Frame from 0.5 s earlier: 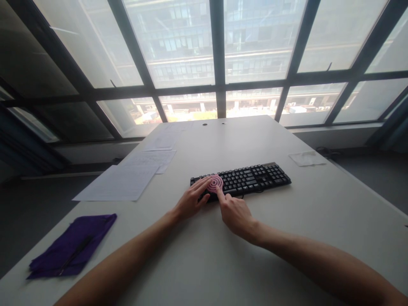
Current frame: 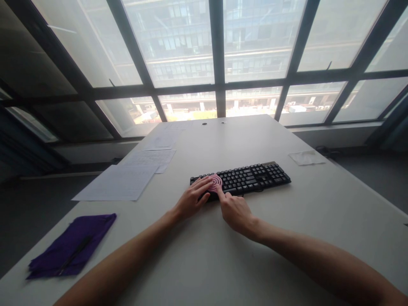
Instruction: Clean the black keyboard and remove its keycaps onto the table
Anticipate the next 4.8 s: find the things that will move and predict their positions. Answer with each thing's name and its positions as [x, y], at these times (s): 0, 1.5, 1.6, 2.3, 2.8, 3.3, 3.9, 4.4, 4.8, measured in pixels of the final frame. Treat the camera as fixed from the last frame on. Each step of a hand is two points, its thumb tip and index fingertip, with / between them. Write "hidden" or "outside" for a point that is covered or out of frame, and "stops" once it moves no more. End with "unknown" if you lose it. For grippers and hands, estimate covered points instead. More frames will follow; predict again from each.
pink round-headed brush: [217, 183] [218, 182] [217, 182] [228, 174] [225, 171] [226, 172] [225, 172] [231, 174] [229, 173]
left hand: [210, 194]/[216, 183] [210, 194]/[216, 181] [210, 194]/[215, 180] [209, 193]/[215, 182] [208, 192]/[214, 182] [208, 192]/[214, 182] [209, 191]/[215, 181] [230, 183]/[235, 175] [225, 178]/[231, 175]
right hand: [228, 201]/[218, 183] [226, 201]/[219, 181] [226, 199]/[220, 180] [235, 186]/[232, 173] [231, 185]/[229, 173] [231, 184]/[230, 170] [234, 185]/[231, 170] [236, 187]/[233, 172] [232, 188]/[230, 174]

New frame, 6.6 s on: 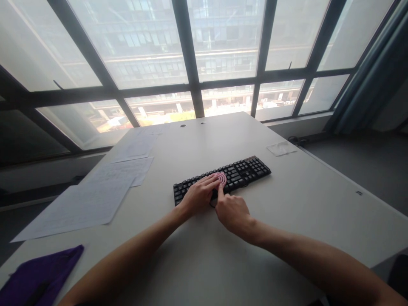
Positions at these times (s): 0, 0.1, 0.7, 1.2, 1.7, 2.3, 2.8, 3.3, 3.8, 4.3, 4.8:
pink round-headed brush: [221, 180] [221, 180] [221, 180] [222, 181] [221, 179] [221, 178] [222, 176] [226, 177] [231, 178] stops
left hand: [213, 189]/[225, 181] [212, 188]/[224, 181] [213, 189]/[225, 181] [216, 191]/[226, 183] [215, 191]/[224, 180] [215, 191]/[225, 180] [215, 190]/[224, 177] [224, 193]/[231, 181] [226, 194]/[235, 182] [226, 194]/[234, 181] [226, 195]/[232, 178]
right hand: [223, 202]/[221, 180] [223, 201]/[221, 180] [226, 202]/[221, 182] [225, 205]/[221, 186] [225, 199]/[220, 180] [224, 196]/[222, 184] [227, 191]/[223, 179] [237, 193]/[229, 180] [241, 196]/[233, 182] [241, 194]/[232, 180] [242, 192]/[234, 178]

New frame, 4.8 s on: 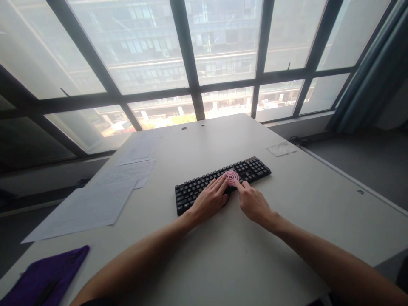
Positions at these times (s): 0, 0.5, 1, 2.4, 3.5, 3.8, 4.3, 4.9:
pink round-headed brush: [233, 178] [233, 178] [234, 177] [229, 173] [230, 168] stops
left hand: [226, 196]/[232, 179] [228, 196]/[235, 181] [228, 197]/[235, 182] [228, 196]/[231, 179] [228, 179]/[233, 168] [229, 180]/[233, 168] [228, 179]/[232, 169] [225, 179]/[234, 172]
right hand: [243, 192]/[235, 179] [246, 190]/[236, 179] [247, 188]/[238, 179] [244, 184]/[234, 174] [239, 179]/[232, 169] [239, 179]/[232, 170] [238, 180]/[231, 170] [235, 182]/[231, 173]

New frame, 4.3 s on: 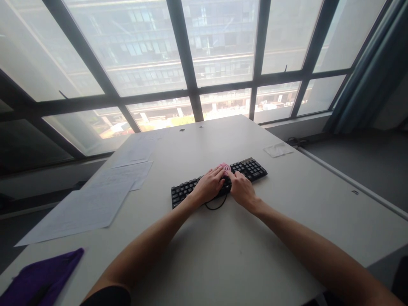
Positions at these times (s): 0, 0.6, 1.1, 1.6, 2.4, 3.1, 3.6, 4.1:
pink round-headed brush: [226, 170] [227, 171] [229, 175] [220, 180] [213, 182] [215, 179] [216, 182] [219, 183]
left hand: [224, 181]/[229, 171] [221, 180]/[231, 173] [221, 184]/[233, 177] [218, 182]/[226, 180] [208, 193]/[218, 180] [214, 189]/[218, 176] [214, 191]/[220, 180] [216, 195]/[223, 182]
right hand: [234, 181]/[227, 172] [231, 184]/[227, 175] [233, 191]/[228, 177] [225, 196]/[218, 181] [219, 198]/[212, 184] [221, 191]/[215, 178] [221, 196]/[216, 184] [226, 202]/[217, 188]

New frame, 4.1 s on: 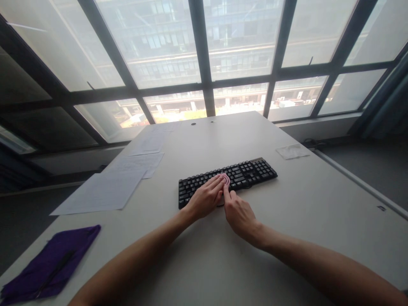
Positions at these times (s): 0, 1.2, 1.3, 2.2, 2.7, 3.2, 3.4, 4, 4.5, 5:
pink round-headed brush: [226, 180] [225, 178] [224, 178] [220, 172] [249, 163] stops
left hand: [222, 192]/[230, 179] [222, 190]/[228, 177] [221, 190]/[229, 176] [218, 184]/[223, 171] [242, 172]/[254, 165] [240, 172]/[254, 166] [238, 171]/[252, 165] [238, 171]/[252, 164] [237, 170]/[252, 164] [234, 166]/[249, 158]
right hand: [231, 200]/[224, 185] [232, 196]/[225, 181] [232, 195]/[225, 180] [225, 185]/[221, 172] [255, 175]/[252, 162] [256, 177]/[252, 163] [254, 176]/[250, 163] [253, 174]/[250, 163] [250, 175]/[250, 164] [252, 172]/[251, 160]

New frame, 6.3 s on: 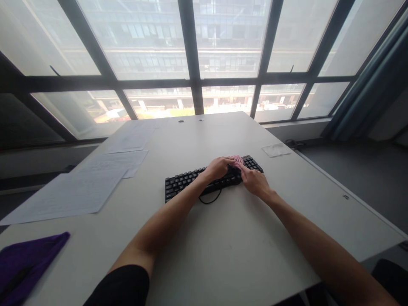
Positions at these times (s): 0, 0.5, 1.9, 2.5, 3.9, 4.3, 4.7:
pink round-headed brush: [238, 162] [242, 168] [244, 169] [245, 168] [256, 161] [255, 165] [257, 165]
left hand: [226, 166]/[239, 162] [229, 169]/[244, 169] [231, 170]/[244, 171] [234, 169]/[246, 170] [245, 165]/[256, 158] [244, 169]/[259, 167] [247, 170]/[261, 164]
right hand: [242, 172]/[240, 163] [252, 175]/[243, 168] [251, 181]/[244, 171] [251, 177]/[243, 166] [262, 168]/[256, 161] [261, 176]/[254, 165] [265, 179]/[258, 163]

